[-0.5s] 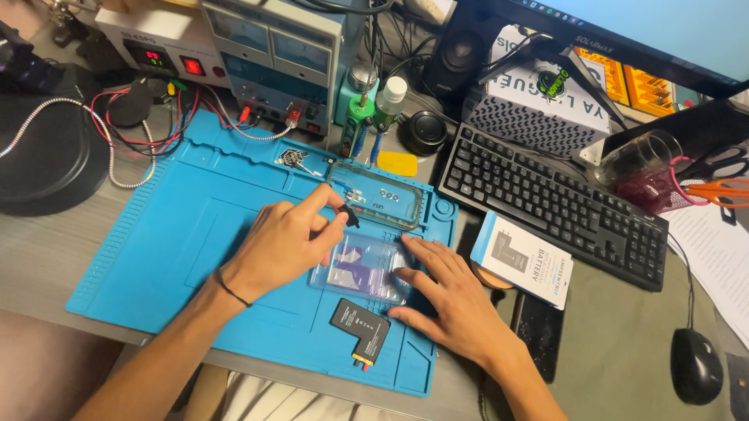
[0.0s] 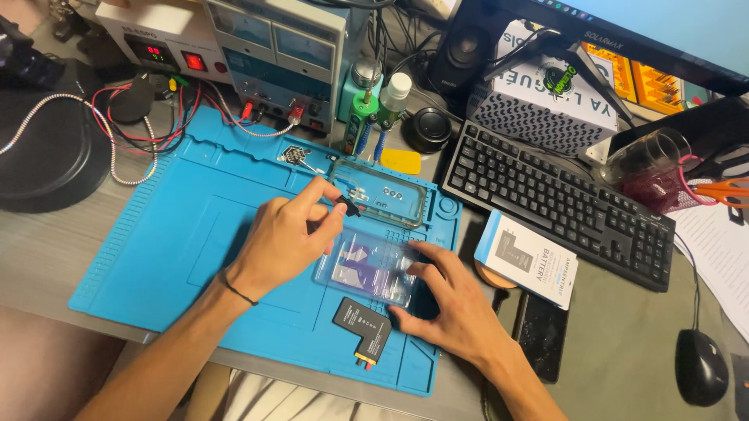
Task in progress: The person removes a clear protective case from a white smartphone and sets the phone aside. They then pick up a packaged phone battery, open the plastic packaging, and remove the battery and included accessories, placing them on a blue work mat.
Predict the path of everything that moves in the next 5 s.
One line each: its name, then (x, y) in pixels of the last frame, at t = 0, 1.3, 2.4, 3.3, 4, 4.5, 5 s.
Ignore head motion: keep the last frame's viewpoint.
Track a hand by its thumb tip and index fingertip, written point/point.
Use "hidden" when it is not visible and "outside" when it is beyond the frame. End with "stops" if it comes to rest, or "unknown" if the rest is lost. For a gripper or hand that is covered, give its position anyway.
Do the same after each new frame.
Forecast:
clear plastic battery tray: (369, 267) (388, 258) (405, 244) (409, 254) (407, 261) (404, 262) (371, 224)
small black adhesive strip: (349, 206) (337, 196) (359, 213) (376, 233) (384, 254) (393, 270) (358, 233)
left hand: (343, 210)/(340, 208) (334, 201)/(330, 201) (349, 217)/(347, 217) (365, 235)/(364, 234) (376, 266)/(360, 256) (378, 256)/(359, 219) (351, 219)/(341, 205)
right hand: (391, 312)/(409, 271) (432, 290)/(424, 262) (458, 266)/(467, 217) (447, 264)/(450, 237) (440, 268)/(441, 245) (440, 273)/(438, 250) (397, 330)/(391, 310)

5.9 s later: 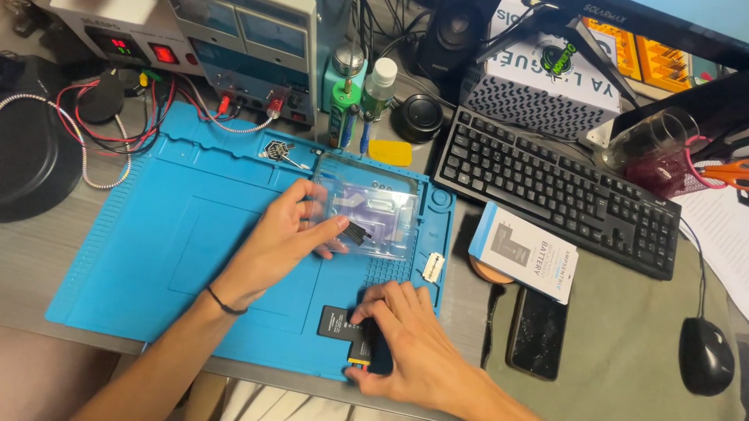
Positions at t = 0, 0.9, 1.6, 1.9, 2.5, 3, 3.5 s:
clear plastic battery tray: (367, 218) (371, 222) (366, 226) (366, 223) (374, 244) (367, 246) (372, 220)
black L-shaped phone battery: (352, 330) (351, 332) (350, 332) (346, 342) (403, 232) (377, 242) (384, 225)
small black adhesive strip: (353, 233) (358, 236) (359, 238) (359, 238) (364, 254) (356, 260) hidden
left hand: (347, 218)/(334, 203) (349, 222)/(338, 205) (350, 226)/(339, 204) (349, 226)/(337, 206) (358, 241)/(351, 221) (360, 243)/(355, 222) (343, 210)/(341, 210)
right hand: (348, 372)/(356, 322) (363, 385)/(357, 323) (379, 367)/(352, 327) (357, 370)/(344, 328) (423, 229)/(433, 219) (384, 253)/(396, 235) (379, 266)/(389, 220)

